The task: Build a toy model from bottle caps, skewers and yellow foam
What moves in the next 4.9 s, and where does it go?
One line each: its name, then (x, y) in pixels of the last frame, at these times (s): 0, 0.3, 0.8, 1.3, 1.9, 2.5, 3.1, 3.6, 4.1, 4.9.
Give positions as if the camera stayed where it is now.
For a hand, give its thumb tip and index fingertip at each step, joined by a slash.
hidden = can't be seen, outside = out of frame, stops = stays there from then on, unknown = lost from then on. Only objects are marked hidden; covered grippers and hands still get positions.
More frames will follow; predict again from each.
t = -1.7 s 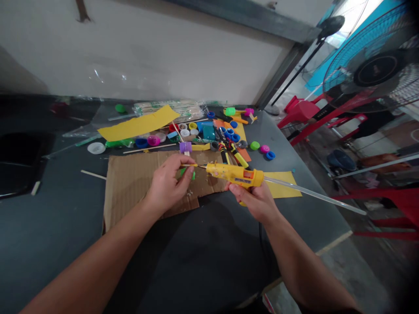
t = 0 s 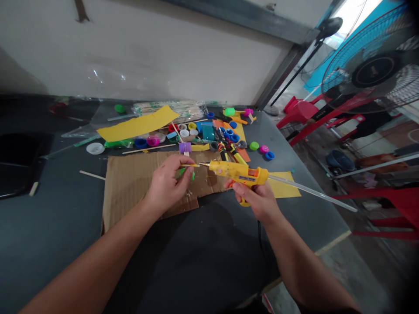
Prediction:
yellow hot glue gun: (242, 174) (247, 172) (252, 170) (283, 177) (291, 188) (287, 189) stops
right hand: (232, 184)/(228, 186) (242, 182)/(233, 184) (251, 180)/(235, 177) (287, 183)/(271, 176) (288, 194)/(285, 194) (232, 174)/(231, 167) (203, 167)/(199, 169) (202, 167)/(199, 170) (202, 170)/(198, 167) (200, 173)/(200, 167)

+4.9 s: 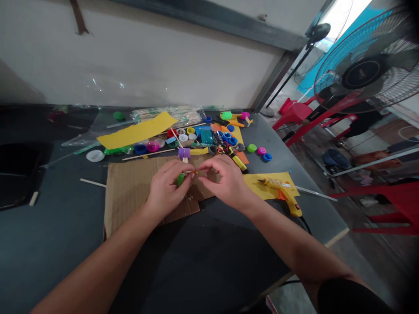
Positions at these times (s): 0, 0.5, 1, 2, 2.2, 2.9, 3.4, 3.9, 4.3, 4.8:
toy model of green and purple caps and sticks: (184, 168) (177, 170) stops
small yellow foam strip: (200, 151) (200, 151) (200, 151) (200, 151) (200, 151) (200, 151) (200, 151) (192, 146) (204, 175) (199, 175)
right hand: (201, 177)/(200, 172) (200, 174)/(198, 168) (207, 174)/(199, 164) (204, 173)/(195, 165) (202, 174)/(194, 167) (203, 173)/(193, 170) (209, 147)/(205, 148) (199, 147)/(200, 152) (206, 173)/(209, 172) (198, 170)/(204, 174)

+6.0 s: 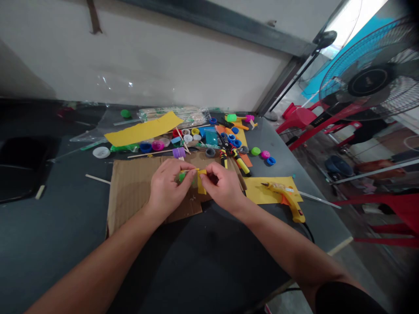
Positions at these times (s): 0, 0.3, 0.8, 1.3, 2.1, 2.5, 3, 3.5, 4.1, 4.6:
toy model of green and purple caps and sticks: (181, 168) (181, 168) (182, 168) (184, 169) (180, 168) (181, 168) (183, 169) (185, 168) (184, 162) (167, 156)
small yellow foam strip: (202, 181) (203, 180) (219, 175) (234, 167) (207, 174) stops
left hand: (193, 170)/(194, 171) (193, 170)/(194, 171) (193, 170)/(194, 171) (192, 169)/(193, 169) (188, 171)/(192, 170) (184, 172)/(186, 159) (179, 170)/(180, 160) (188, 171)/(187, 170) (194, 177)/(180, 151) (150, 142)/(158, 144)
right hand: (201, 175)/(206, 180) (202, 174)/(205, 178) (211, 170)/(214, 174) (233, 158)/(236, 160) (211, 164)/(201, 162) (195, 173)/(190, 167) (192, 169)/(192, 171) (196, 165)/(192, 164) (202, 151)/(202, 147) (215, 139)/(206, 137)

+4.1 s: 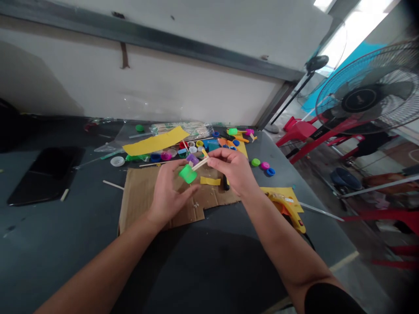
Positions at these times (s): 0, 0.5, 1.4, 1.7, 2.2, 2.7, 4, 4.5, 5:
toy model of green and purple caps and sticks: (191, 170) (176, 165) (191, 186) (190, 186) (190, 184) (191, 185) (186, 182) (186, 183) (186, 177)
left hand: (198, 184)/(187, 161) (163, 153)/(168, 155) (191, 172)/(201, 178) (191, 172)/(199, 181) (188, 171)/(198, 174) (188, 173)/(201, 177) (186, 165)/(191, 175) (187, 168)/(193, 176) (184, 163)/(186, 168)
right hand: (206, 161)/(207, 158) (217, 151)/(210, 149) (204, 161)/(199, 161) (204, 161)/(199, 163) (210, 156)/(200, 155) (205, 161)/(201, 164) (207, 161)/(206, 166) (207, 163)/(206, 167) (213, 156)/(206, 147)

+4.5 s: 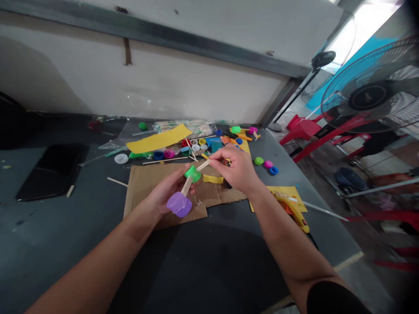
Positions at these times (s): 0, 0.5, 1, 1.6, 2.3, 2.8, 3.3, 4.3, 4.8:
yellow hot glue gun: (289, 205) (289, 205) (289, 205) (292, 202) (257, 175) (237, 176) stops
toy model of green and purple caps and sticks: (189, 181) (189, 174) (184, 162) (192, 167) (186, 167) stops
left hand: (190, 166)/(196, 174) (187, 160)/(190, 166) (188, 170)/(183, 151) (197, 174)/(195, 158) (188, 173)/(189, 160) stops
right hand: (211, 160)/(210, 165) (217, 154)/(210, 144) (257, 153)/(253, 142) (291, 213)/(297, 215) (248, 184)/(242, 186) (227, 184)/(226, 190) stops

